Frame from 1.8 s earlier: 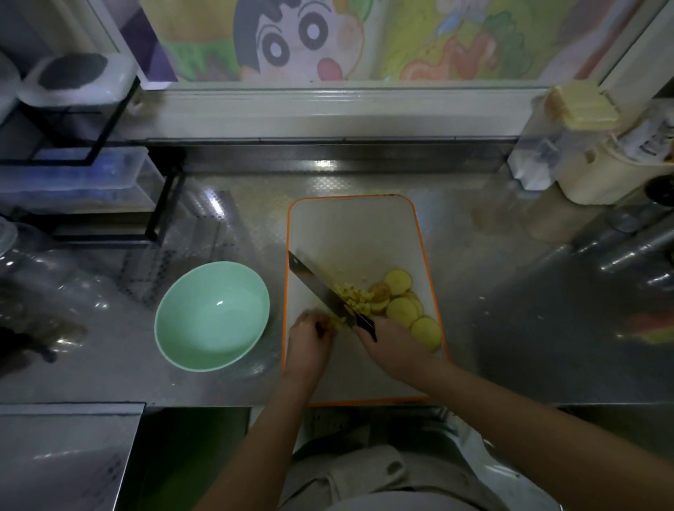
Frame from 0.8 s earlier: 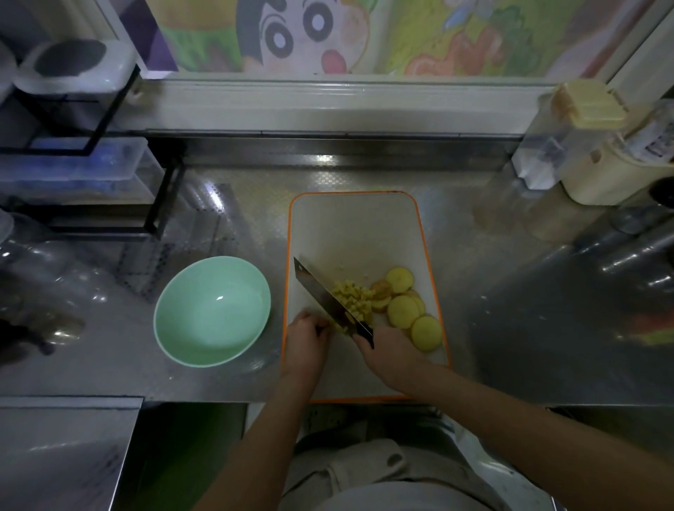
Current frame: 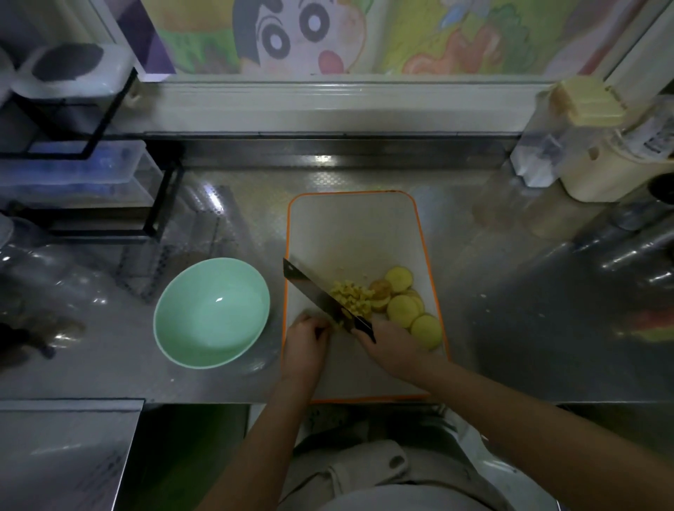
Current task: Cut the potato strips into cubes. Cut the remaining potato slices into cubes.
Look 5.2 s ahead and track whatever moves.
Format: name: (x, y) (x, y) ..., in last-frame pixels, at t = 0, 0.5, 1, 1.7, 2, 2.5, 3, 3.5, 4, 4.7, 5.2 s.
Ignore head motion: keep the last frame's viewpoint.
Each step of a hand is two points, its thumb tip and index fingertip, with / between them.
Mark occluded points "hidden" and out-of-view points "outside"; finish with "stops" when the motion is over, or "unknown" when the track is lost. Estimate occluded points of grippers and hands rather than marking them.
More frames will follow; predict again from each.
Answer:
kitchen cleaver with black handle: (327, 301) (331, 307) (322, 314) (356, 269) (402, 248) (415, 254) (421, 257) (424, 261) (421, 264) (425, 259) (445, 249)
left hand: (323, 329)/(329, 325) (320, 335)/(321, 338) (320, 338)/(324, 341) (330, 309)/(327, 306) (363, 297)/(361, 270) (380, 300)/(383, 276) (381, 295)/(385, 272) (384, 283)/(383, 272) (352, 321)/(350, 305) (377, 291)/(376, 271) (400, 278)/(405, 252)
right hand: (355, 328)/(370, 343) (354, 335)/(367, 339) (345, 340)/(354, 342) (377, 306)/(393, 324) (413, 287)/(429, 311) (424, 292)/(434, 315) (430, 293)/(442, 317) (431, 298)/(444, 322) (429, 301)/(441, 327) (433, 295)/(445, 324) (451, 284)/(460, 313)

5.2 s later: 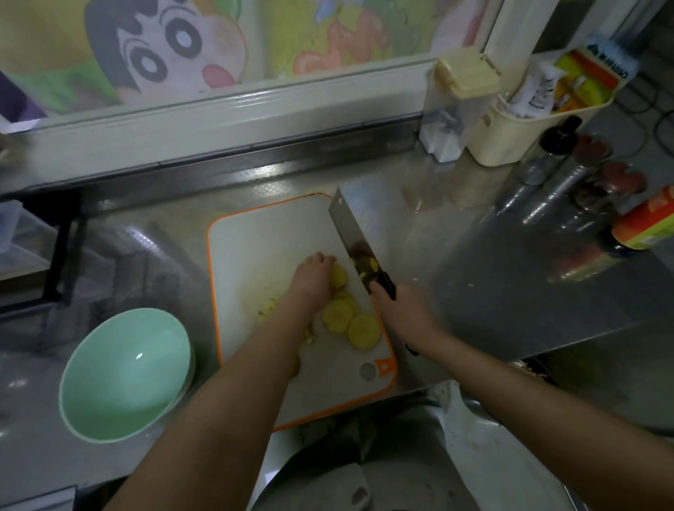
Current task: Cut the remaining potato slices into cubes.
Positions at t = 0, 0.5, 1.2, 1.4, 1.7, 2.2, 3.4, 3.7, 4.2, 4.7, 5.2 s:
kitchen cleaver with black handle: (358, 248) (338, 261) (299, 282) (302, 284) (307, 285) (303, 288) (290, 286) (289, 289) (281, 309) (272, 333) (266, 332)
potato end slice with brown skin: (295, 365) (295, 365) (283, 367) (286, 366) (284, 366) (286, 363) (260, 362) (264, 371) (259, 365) (262, 363) (267, 360)
round yellow potato slice: (336, 276) (289, 294) hidden hidden hidden hidden hidden hidden hidden hidden hidden
left hand: (331, 283)/(333, 254) (292, 300)/(282, 295) (292, 377)/(281, 338) (295, 378)/(286, 341) (294, 375)/(272, 340) (301, 370)/(272, 338) (275, 370)/(260, 337) (273, 384)/(269, 342) (276, 376)/(253, 336) (277, 360)/(250, 340) (269, 348)/(262, 347)
right hand: (372, 281)/(384, 308) (353, 297)/(368, 321) (318, 314)/(339, 339) (320, 315)/(339, 340) (325, 316)/(346, 343) (323, 320)/(342, 345) (311, 317)/(330, 340) (311, 321)/(329, 344) (305, 341)/(327, 360) (298, 356)/(321, 375) (295, 348)/(320, 373)

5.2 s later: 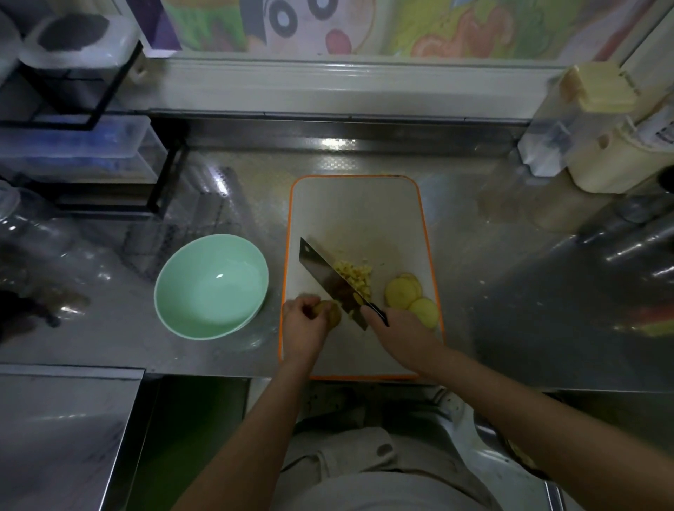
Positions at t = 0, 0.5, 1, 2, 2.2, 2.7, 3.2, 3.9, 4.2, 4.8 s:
kitchen cleaver with black handle: (338, 287) (341, 295) (342, 298) (327, 291) (325, 291) (327, 293) (335, 278) (344, 292) stops
left hand: (329, 305)/(322, 303) (325, 308)/(321, 307) (325, 308)/(322, 308) (323, 310)/(320, 313) (324, 309)/(321, 313) (326, 311)/(321, 312) (328, 309)/(324, 309) (335, 322)/(327, 309) (334, 322)/(325, 311) (333, 322)/(328, 315)
right hand: (361, 309)/(379, 338) (364, 305)/(384, 335) (390, 315)/(382, 281) (343, 310)/(359, 319) (367, 312)/(372, 309) (354, 316)/(373, 333) (363, 299)/(369, 315) (362, 313)/(378, 336) (379, 325)/(378, 300) (387, 320)/(355, 294)

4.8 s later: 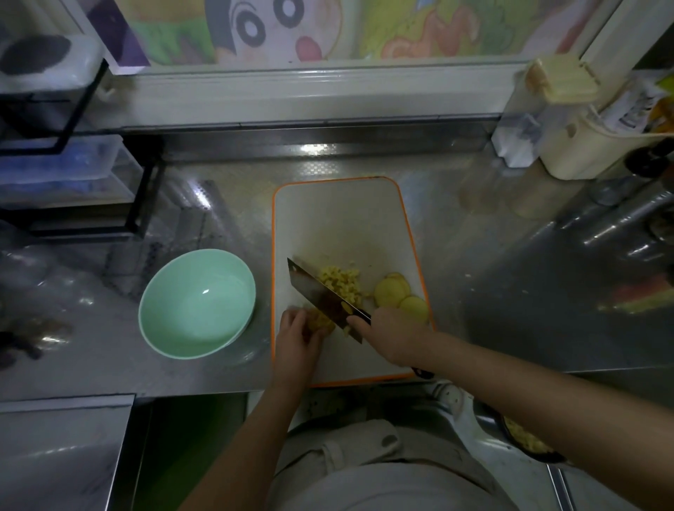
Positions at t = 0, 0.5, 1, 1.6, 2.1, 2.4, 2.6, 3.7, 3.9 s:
kitchen cleaver with black handle: (327, 300) (328, 301) (327, 301) (321, 298) (317, 297) (307, 292) (310, 292) (333, 294) (334, 298)
right hand: (377, 322)/(343, 298) (373, 326)/(344, 302) (375, 326)/(343, 301) (343, 321)/(361, 328) (364, 328)/(353, 293) (348, 317)/(344, 301) (334, 308)/(349, 329) (355, 314)/(375, 341) (356, 311)/(369, 337)

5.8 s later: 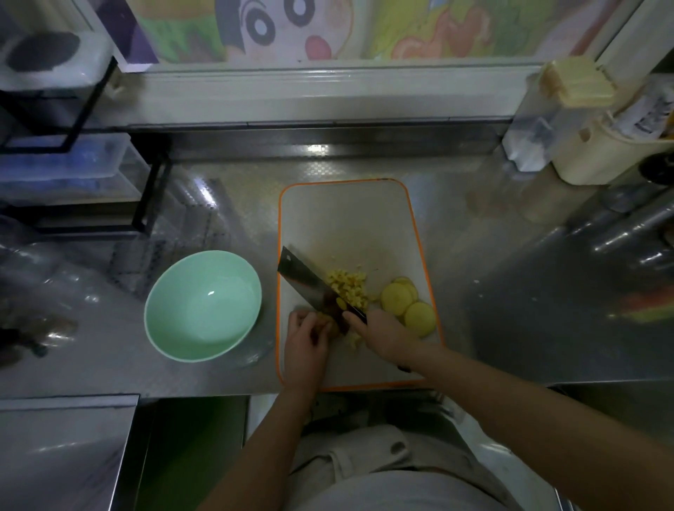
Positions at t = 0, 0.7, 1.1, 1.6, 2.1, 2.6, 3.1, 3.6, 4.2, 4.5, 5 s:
kitchen cleaver with black handle: (318, 292) (335, 289) (336, 302) (333, 303) (329, 298) (331, 298) (341, 299) (340, 295) (335, 301) stops
left hand: (327, 325)/(327, 330) (322, 315)/(315, 315) (316, 318)/(319, 321) (318, 316)/(321, 324) (318, 316)/(318, 325) (318, 313)/(320, 318) (325, 311)/(323, 309) (306, 312)/(314, 312) (318, 309)/(315, 313) (322, 310)/(315, 315) (317, 316)/(318, 316)
right hand: (346, 311)/(356, 333) (358, 309)/(375, 336) (370, 325)/(377, 313) (379, 327)/(366, 293) (349, 317)/(367, 338) (375, 319)/(375, 305) (367, 321)/(377, 339) (357, 320)/(379, 344) (352, 323)/(374, 350) (352, 324)/(373, 345) (354, 322)/(370, 344)

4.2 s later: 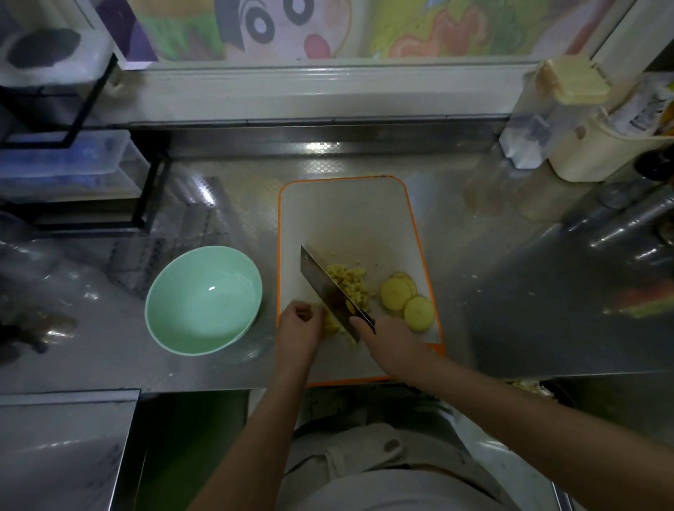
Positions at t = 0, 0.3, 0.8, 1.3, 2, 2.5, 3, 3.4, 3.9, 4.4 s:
kitchen cleaver with black handle: (335, 295) (335, 297) (335, 300) (330, 300) (323, 297) (319, 297) (331, 304) (329, 305) (325, 301) (329, 288)
right hand: (352, 317)/(374, 343) (352, 317)/(373, 338) (354, 315)/(370, 337) (367, 331)/(365, 303) (335, 334)/(342, 337) (362, 334)/(364, 298) (352, 330)/(349, 341) (352, 332)/(360, 341) (365, 333)/(361, 316) (348, 315)/(365, 336)

